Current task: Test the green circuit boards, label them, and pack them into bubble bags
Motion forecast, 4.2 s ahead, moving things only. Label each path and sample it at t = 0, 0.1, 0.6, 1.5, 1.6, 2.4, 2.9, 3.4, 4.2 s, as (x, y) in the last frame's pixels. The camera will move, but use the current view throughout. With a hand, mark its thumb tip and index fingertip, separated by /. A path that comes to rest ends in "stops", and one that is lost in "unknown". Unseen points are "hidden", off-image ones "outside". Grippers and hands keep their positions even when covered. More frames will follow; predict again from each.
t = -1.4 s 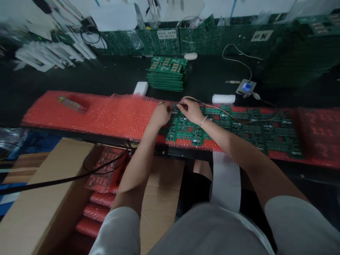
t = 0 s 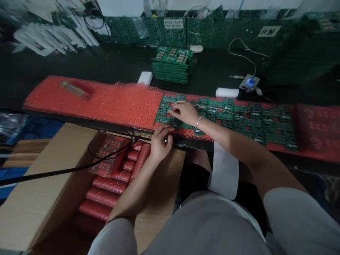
thin test cable with plug: (210, 107) (210, 106) (211, 110) (210, 108) (210, 109) (213, 109) (213, 109) (206, 105) (202, 106)
left hand: (168, 134)/(175, 130) (172, 135)/(178, 132) (194, 146)/(201, 144) (229, 153)/(233, 151) (230, 153)/(233, 152) (169, 124)/(170, 125) (170, 123)/(172, 122) (177, 135)/(176, 126) (178, 136)/(175, 125)
right hand: (169, 111)/(174, 115) (169, 111)/(174, 115) (169, 113)/(175, 115) (169, 114)/(174, 113) (169, 114)/(174, 113) (172, 110)/(178, 112) (172, 110)/(177, 112) (167, 109)/(164, 110) (164, 111)/(161, 114)

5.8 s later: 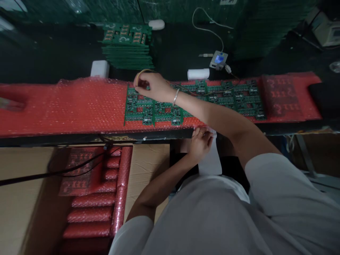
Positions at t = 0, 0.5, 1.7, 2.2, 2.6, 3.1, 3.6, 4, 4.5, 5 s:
thin test cable with plug: (178, 85) (209, 95) (180, 72) (180, 71) (179, 70) (179, 70) (180, 71) (193, 78) (194, 72) (194, 72)
left hand: (211, 137)/(213, 137) (211, 136)/(212, 136) (126, 96)/(127, 99) (129, 99)/(130, 100) unknown
right hand: (135, 88)/(137, 90) (177, 83)/(177, 82) (179, 85)/(179, 86) (179, 86)/(179, 88) (179, 87)/(179, 88) (179, 87)/(179, 88) (179, 87)/(179, 87) (173, 46)/(172, 34) (275, 84)/(280, 78) (290, 95)/(296, 80)

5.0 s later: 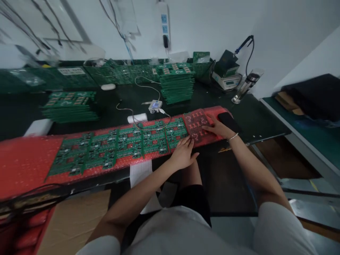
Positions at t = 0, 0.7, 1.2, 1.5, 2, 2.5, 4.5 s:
red bubble wrap bundle of boards: (199, 125) (197, 126) (188, 125) (187, 125) (174, 128) (172, 133) (172, 132)
green circuit board panel: (154, 137) (154, 137) (154, 137) (154, 137) (154, 137) (151, 145) (149, 138)
green circuit board panel: (176, 132) (178, 136) (177, 136) (175, 136) (165, 137) hidden hidden
left hand: (197, 153)/(194, 140) (182, 149)/(179, 133) (182, 149)/(177, 134) (181, 150)/(176, 135) (155, 129)/(158, 128) (154, 126)/(158, 122) (175, 145)/(173, 132)
right hand: (202, 127)/(207, 115) (199, 127)/(196, 117) (186, 124)/(187, 125) (184, 125)/(185, 124) (168, 135)/(167, 128) (162, 140)/(162, 127) (174, 130)/(183, 113)

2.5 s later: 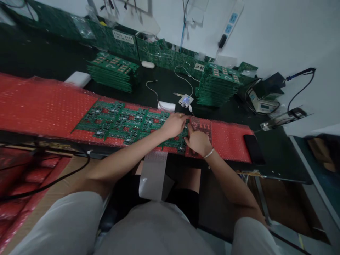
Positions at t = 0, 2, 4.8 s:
thin test cable with plug: (159, 102) (159, 102) (151, 93)
red bubble wrap bundle of boards: (200, 136) (201, 135) (166, 133)
left hand: (184, 121)/(188, 119) (202, 149)/(201, 136) (155, 106)/(159, 107)
right hand: (187, 138)/(190, 125) (203, 134)/(214, 120) (173, 129)/(177, 116)

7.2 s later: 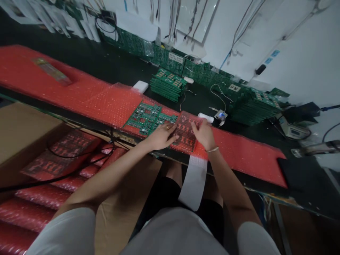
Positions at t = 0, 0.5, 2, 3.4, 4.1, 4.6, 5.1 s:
red bubble wrap bundle of boards: (186, 132) hidden (253, 152) (251, 154) (250, 150) (241, 145) (224, 145)
green circuit board panel: (143, 118) (146, 121) (201, 137) (198, 136) stops
green circuit board panel: (165, 126) (161, 130) (222, 149) (217, 149) (217, 146) (217, 145) hidden
left hand: (178, 135)/(178, 126) (136, 106)/(136, 105) (223, 163)/(227, 147) (220, 161)/(229, 148) (222, 158)/(224, 149) (222, 159)/(226, 146) (208, 153)/(208, 133)

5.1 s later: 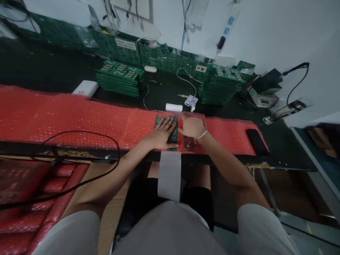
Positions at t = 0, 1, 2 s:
red bubble wrap bundle of boards: (193, 133) (189, 130) (160, 131)
left hand: (178, 146)/(177, 124) (165, 141)/(166, 127) (138, 129)/(130, 123)
right hand: (181, 127)/(183, 115) (191, 123)/(189, 114) (165, 125)/(171, 119)

